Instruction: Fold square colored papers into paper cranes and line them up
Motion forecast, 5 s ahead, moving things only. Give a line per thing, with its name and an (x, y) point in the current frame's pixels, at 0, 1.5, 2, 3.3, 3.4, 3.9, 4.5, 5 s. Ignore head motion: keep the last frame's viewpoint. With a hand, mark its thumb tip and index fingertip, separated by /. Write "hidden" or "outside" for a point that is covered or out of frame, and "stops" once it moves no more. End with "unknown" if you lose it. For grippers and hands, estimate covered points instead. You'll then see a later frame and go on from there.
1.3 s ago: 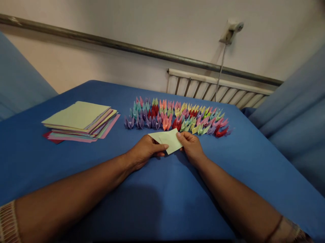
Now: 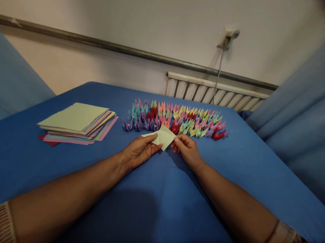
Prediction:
pale green folded paper: (163, 138) (165, 138) (167, 154) (165, 151) (164, 151) (161, 147) (164, 150) (166, 145)
left hand: (160, 136)/(162, 133) (161, 137)/(165, 133) (169, 146)/(168, 151) (163, 136)/(163, 147) (164, 137)/(163, 147) (168, 143)/(165, 142) (170, 145)/(169, 144) (169, 145)/(164, 147)
right hand: (174, 138)/(173, 143) (174, 139)/(175, 135) (170, 149)/(166, 144) (168, 145)/(173, 147) (167, 146)/(172, 147) (167, 145)/(171, 150) (168, 144)/(171, 146) (170, 143)/(172, 143)

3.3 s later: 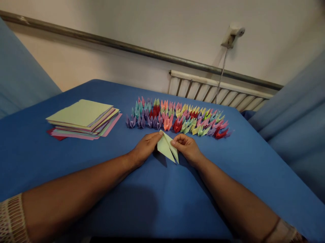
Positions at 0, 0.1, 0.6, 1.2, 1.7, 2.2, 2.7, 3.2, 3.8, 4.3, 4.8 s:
left hand: (166, 133)/(165, 144) (167, 134)/(165, 144) (171, 140)/(168, 139) (172, 142)/(171, 141) (171, 142)/(166, 144) (171, 145)/(167, 145) (166, 150)/(170, 140) (169, 154)/(174, 152) (172, 154)/(170, 152) (173, 156)/(168, 153) (172, 153)/(168, 154)
right hand: (171, 142)/(175, 144) (169, 143)/(174, 145) (169, 142)/(173, 147) (170, 141)/(173, 143) (172, 140)/(174, 141) (172, 140)/(174, 139) (175, 149)/(176, 150) (188, 151)/(186, 148) (192, 152)/(183, 152) (192, 153)/(182, 152) (188, 171)/(177, 157)

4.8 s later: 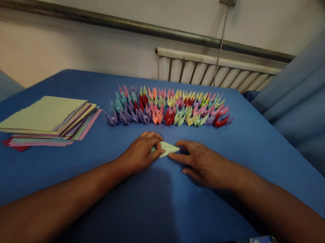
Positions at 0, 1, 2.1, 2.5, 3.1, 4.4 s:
left hand: (164, 151)/(160, 153) (168, 150)/(165, 152) (166, 149)/(165, 150) (167, 149)/(165, 150) (168, 149)/(169, 148) (167, 152)/(170, 151)
right hand: (184, 170)/(169, 157) (180, 177)/(169, 156) (181, 175)/(172, 154) (182, 177)/(178, 151) (179, 176)/(174, 152) (174, 168)/(178, 143)

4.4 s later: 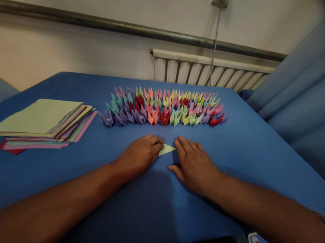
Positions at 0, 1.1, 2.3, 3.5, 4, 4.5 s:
pale green folded paper: (164, 149) (156, 150) stops
left hand: (163, 152)/(165, 151) (152, 156)/(155, 151) (152, 152)/(156, 152) (152, 148)/(155, 148) (153, 156)/(156, 152) (155, 154)/(157, 156)
right hand: (169, 168)/(173, 143) (162, 166)/(163, 148) (164, 159)/(157, 155) (161, 161)/(155, 155) (159, 160)/(156, 155) (159, 153)/(158, 152)

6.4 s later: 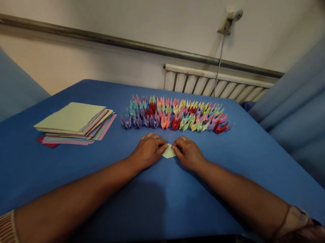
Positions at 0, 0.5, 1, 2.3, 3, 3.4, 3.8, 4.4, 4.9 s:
pale green folded paper: (169, 151) (168, 151) (167, 151) (166, 144) (165, 145) (166, 144) (165, 144) (165, 145) (167, 146)
left hand: (167, 146)/(165, 149) (166, 147)/(166, 147) (165, 149)/(169, 142) (163, 149)/(162, 150) (163, 150)/(162, 147) (164, 147)/(161, 147) (165, 145)/(167, 139) (163, 145)/(165, 145) (165, 149)/(167, 150)
right hand: (174, 147)/(174, 150) (171, 148)/(173, 144) (172, 150)/(173, 148) (170, 150)/(170, 151) (172, 154)/(167, 152) (171, 155)/(167, 153) (170, 157)/(164, 151) (170, 159)/(164, 152) (169, 151)/(166, 150)

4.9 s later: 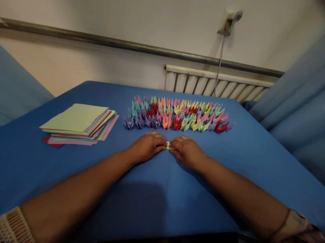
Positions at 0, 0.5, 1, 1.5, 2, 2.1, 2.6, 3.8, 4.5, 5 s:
left hand: (167, 148)/(169, 150) (167, 146)/(166, 149) (167, 143)/(166, 146) (166, 145)/(167, 145) (167, 142)/(167, 143) (168, 143)/(168, 143) (169, 144)/(169, 146) (170, 141)/(167, 142) (169, 142)/(170, 139) (169, 142)/(169, 140)
right hand: (171, 151)/(168, 149) (171, 146)/(170, 148) (170, 145)/(170, 145) (172, 145)/(172, 145) (171, 144)/(171, 141) (171, 144)/(172, 142) (170, 144)/(172, 145) (173, 140)/(175, 143) (176, 139)/(174, 132) (174, 142)/(172, 139)

